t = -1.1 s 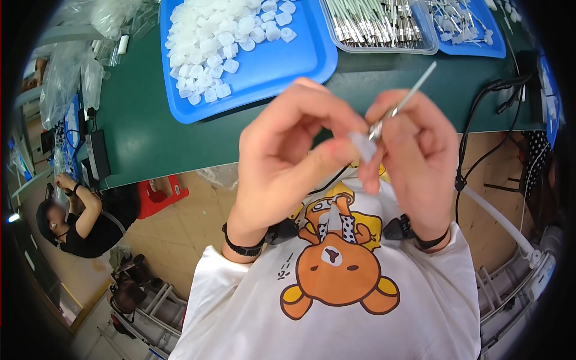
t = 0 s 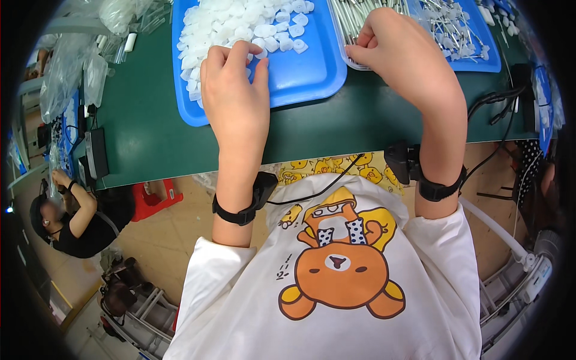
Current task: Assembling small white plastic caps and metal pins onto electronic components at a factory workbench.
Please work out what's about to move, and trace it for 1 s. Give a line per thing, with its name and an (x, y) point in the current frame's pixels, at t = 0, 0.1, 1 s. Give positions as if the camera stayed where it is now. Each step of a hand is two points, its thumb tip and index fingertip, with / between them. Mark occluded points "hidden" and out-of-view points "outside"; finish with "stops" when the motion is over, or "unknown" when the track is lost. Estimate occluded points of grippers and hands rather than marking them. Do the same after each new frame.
white plastic cap: (260, 53) (259, 51) (327, 77)
left hand: (262, 64)/(257, 49) (261, 64)/(259, 47) (300, 80)/(301, 66)
right hand: (362, 47)/(382, 47) (357, 49)/(375, 47) (442, 114)/(423, 98)

